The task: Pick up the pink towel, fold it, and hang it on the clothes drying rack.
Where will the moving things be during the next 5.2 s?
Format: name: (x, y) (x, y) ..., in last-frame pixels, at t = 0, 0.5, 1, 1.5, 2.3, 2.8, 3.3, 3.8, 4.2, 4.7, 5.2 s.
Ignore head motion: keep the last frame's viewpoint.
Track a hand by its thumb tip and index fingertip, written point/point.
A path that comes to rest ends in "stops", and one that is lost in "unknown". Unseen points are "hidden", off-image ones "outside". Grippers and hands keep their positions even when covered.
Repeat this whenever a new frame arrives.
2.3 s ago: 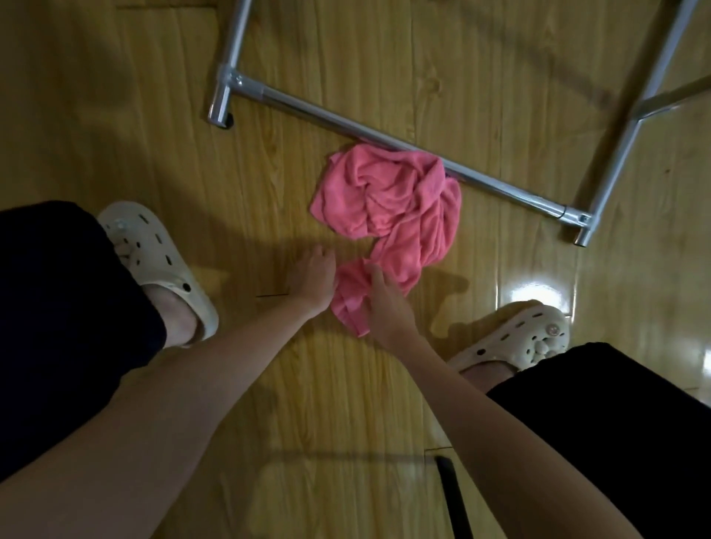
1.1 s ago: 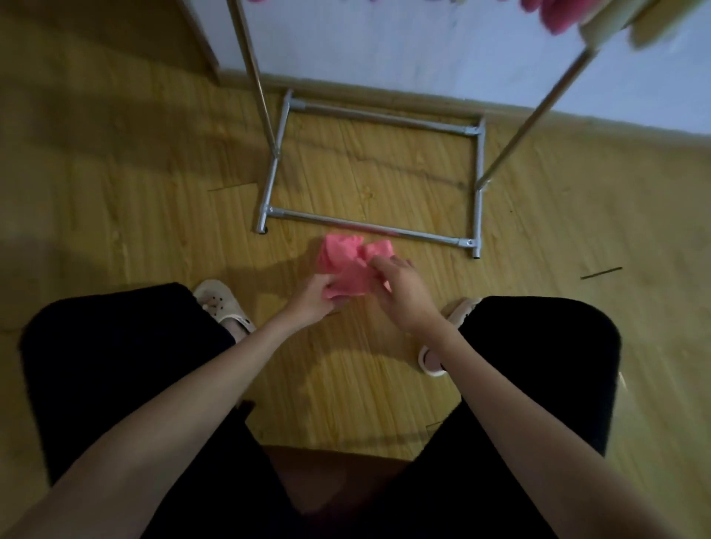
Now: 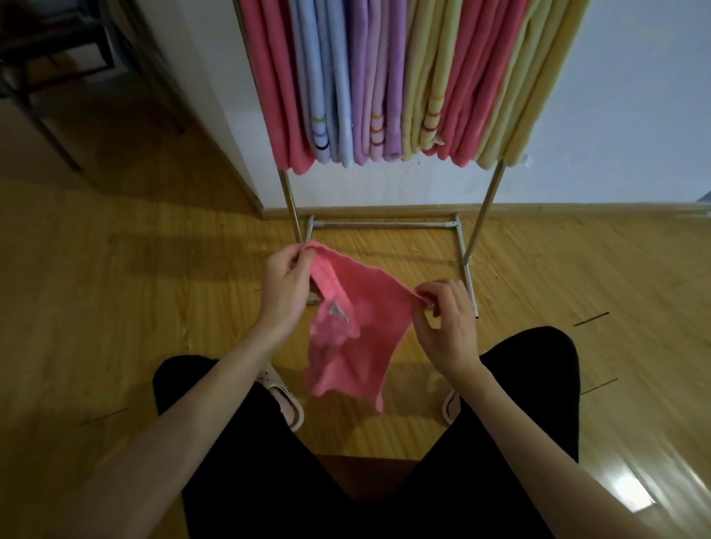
pink towel: (358, 322) (337, 294) (347, 294) (348, 304) (359, 284) (365, 309) (368, 314) (373, 298) (372, 298) (380, 302) (377, 282)
left hand: (311, 247)/(327, 260) (304, 216)/(322, 223) (310, 204)/(329, 209) (290, 235)/(282, 255) (305, 213)/(319, 221) (331, 269)/(385, 258) (346, 283)/(374, 277) (374, 262)/(373, 267) (400, 226)/(397, 223) (402, 219)/(391, 214) (411, 183)/(394, 184)
right hand: (417, 297)/(418, 291) (355, 317)/(355, 315) (356, 281)/(362, 284) (395, 243)/(392, 245) (425, 215)/(424, 212) (415, 222)/(404, 209) (399, 221)/(379, 217) (419, 218)/(406, 212) (403, 212)/(400, 207) (402, 210)/(394, 200) (408, 201)/(406, 175)

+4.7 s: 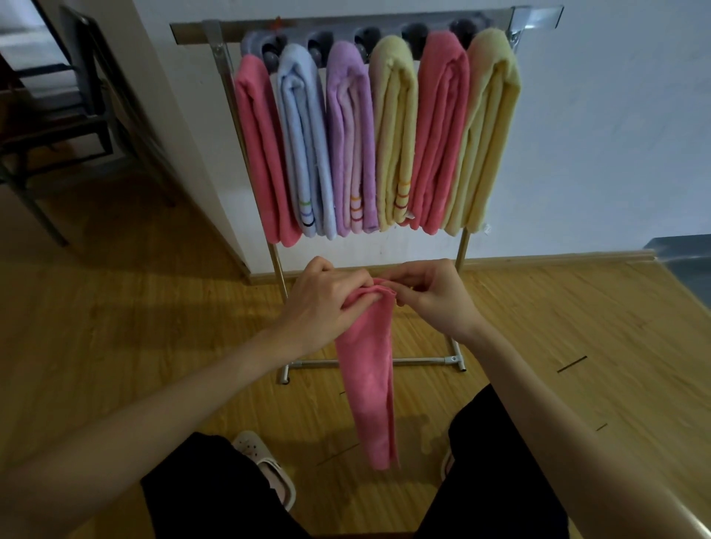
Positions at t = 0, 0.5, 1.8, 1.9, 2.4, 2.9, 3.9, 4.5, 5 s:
pink towel: (369, 367) (365, 348) (365, 323) (353, 336) (322, 349) (333, 337) (261, 144) (234, 30) (242, 62)
left hand: (382, 293)/(373, 288) (387, 264)/(374, 264) (341, 336)/(339, 335) (341, 318)/(341, 317) (352, 314)/(343, 320) (320, 323)/(318, 329) (212, 169)/(231, 136) (190, 62)/(215, 21) (207, 97)/(221, 52)
right hand: (382, 284)/(375, 276) (387, 277)/(383, 256) (447, 279)/(454, 268) (430, 306)/(438, 298) (368, 337)/(340, 309) (370, 311)/(368, 320) (314, 170)/(287, 154) (254, 72)/(259, 56) (286, 109)/(276, 89)

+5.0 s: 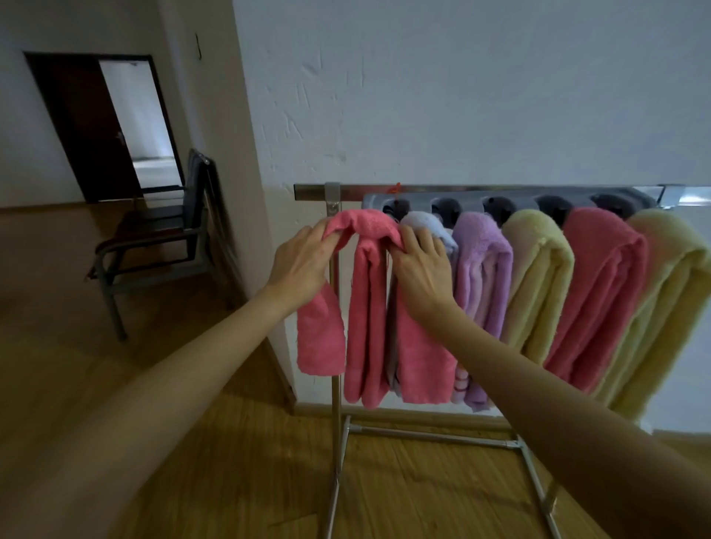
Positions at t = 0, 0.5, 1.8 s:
pink towel: (364, 226) (374, 253) (385, 273)
left hand: (321, 255)/(346, 217) (333, 312)/(351, 276) (343, 345)/(339, 349)
right hand: (401, 272)/(393, 251) (404, 282)/(397, 270) (427, 349)/(427, 338)

